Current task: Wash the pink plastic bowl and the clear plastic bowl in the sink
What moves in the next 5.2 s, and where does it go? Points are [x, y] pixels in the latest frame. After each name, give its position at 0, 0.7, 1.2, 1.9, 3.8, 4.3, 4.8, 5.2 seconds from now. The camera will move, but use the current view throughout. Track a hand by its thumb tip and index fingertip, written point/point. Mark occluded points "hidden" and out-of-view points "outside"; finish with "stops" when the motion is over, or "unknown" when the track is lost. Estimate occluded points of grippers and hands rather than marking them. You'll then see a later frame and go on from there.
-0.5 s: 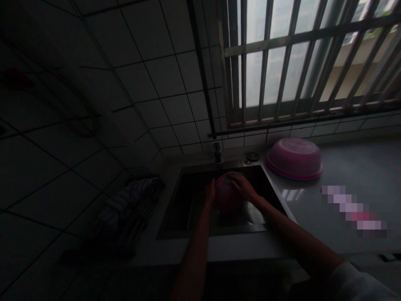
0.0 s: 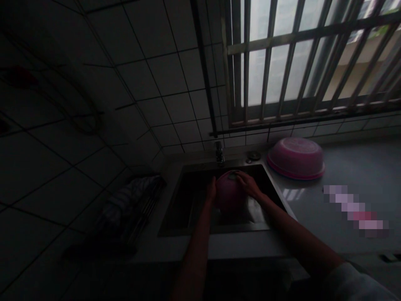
green dish sponge: [232, 176] [230, 176] [236, 175] [229, 180] [234, 175] [231, 178] [222, 181] [232, 177]
right hand: [236, 178]/[231, 173] [232, 183]/[227, 177] [240, 176]/[236, 171] [234, 180]/[228, 176] [238, 176]/[235, 171] [235, 178]/[231, 174] [222, 194]/[217, 190] [232, 182]/[231, 174]

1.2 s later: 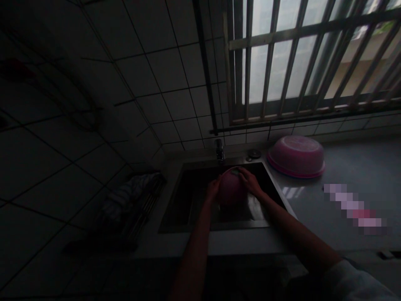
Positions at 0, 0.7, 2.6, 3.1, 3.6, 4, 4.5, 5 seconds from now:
green dish sponge: [236, 172] [228, 177] [234, 173] [231, 175] [222, 178] [231, 175] [229, 177] [225, 177]
left hand: [221, 175]/[223, 183] [210, 176]/[216, 182] unknown
right hand: [239, 174]/[235, 168] [234, 178]/[228, 173] [238, 174]/[235, 168] [235, 175]/[231, 172] [222, 191]/[216, 188] [232, 179]/[230, 171] [232, 177]/[228, 174] [226, 185]/[222, 181]

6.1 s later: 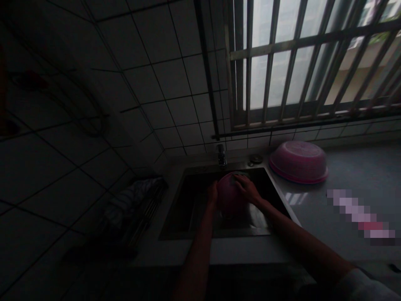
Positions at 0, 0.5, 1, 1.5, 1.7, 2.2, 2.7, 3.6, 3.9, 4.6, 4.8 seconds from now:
pink plastic bowl: [232, 195] [233, 194] [232, 196] [233, 196] [232, 193] [233, 194] [229, 203] [232, 198] [232, 197] [232, 196] [229, 202]
green dish sponge: [236, 178] [237, 179] [236, 180] [230, 181] [238, 178] [236, 179] [224, 187] [228, 181] [229, 182] [234, 181] [224, 185]
right hand: [236, 183]/[232, 177] [241, 180]/[235, 174] [240, 180]/[234, 175] [233, 186]/[227, 182] [242, 179]/[237, 173] [240, 179]/[236, 174] [223, 201]/[215, 199] [229, 190]/[223, 186] [230, 190]/[224, 185] [236, 184]/[233, 177] [226, 197]/[218, 192]

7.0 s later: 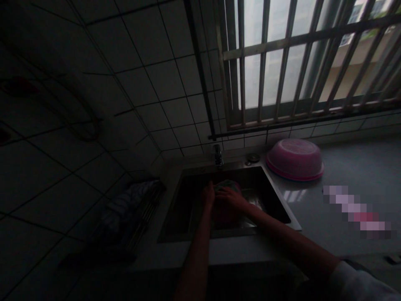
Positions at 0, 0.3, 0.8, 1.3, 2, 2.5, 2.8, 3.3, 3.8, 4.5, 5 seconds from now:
pink plastic bowl: [226, 203] [228, 197] [228, 193] [226, 194] [203, 193] [182, 168] [179, 167] stops
green dish sponge: [220, 190] [232, 181] [237, 177] [223, 179] [230, 210] [242, 215] [238, 206] [231, 190] [239, 185] [307, 148] [315, 163]
clear plastic bowl: [295, 156] [295, 156] [295, 156] [295, 156] [295, 156] [295, 156] [295, 156] [295, 156] [295, 156] [315, 141] [269, 148]
right hand: [220, 202]/[212, 200] [235, 183]/[230, 177] [237, 178]/[233, 173] [225, 192]/[218, 184] [233, 211]/[229, 211] [241, 222]/[238, 218] unknown

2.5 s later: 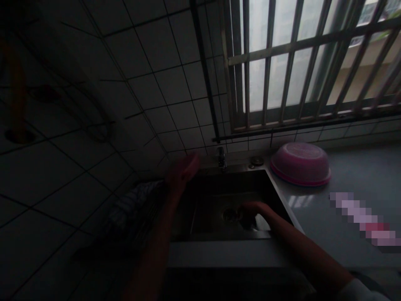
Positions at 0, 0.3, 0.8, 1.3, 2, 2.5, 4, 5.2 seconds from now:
green dish sponge: [244, 218] [240, 208] [234, 192] [242, 188] [312, 153] [320, 169] [245, 182] [244, 184]
clear plastic bowl: [301, 161] [301, 161] [301, 161] [301, 161] [321, 146] [272, 152] [228, 196] [228, 204]
left hand: [188, 168]/[186, 165] [190, 175]/[190, 172] [240, 198]/[235, 187] [222, 186]/[217, 183] [219, 188]/[219, 188] [206, 181]/[214, 178] [218, 151]/[222, 147] unknown

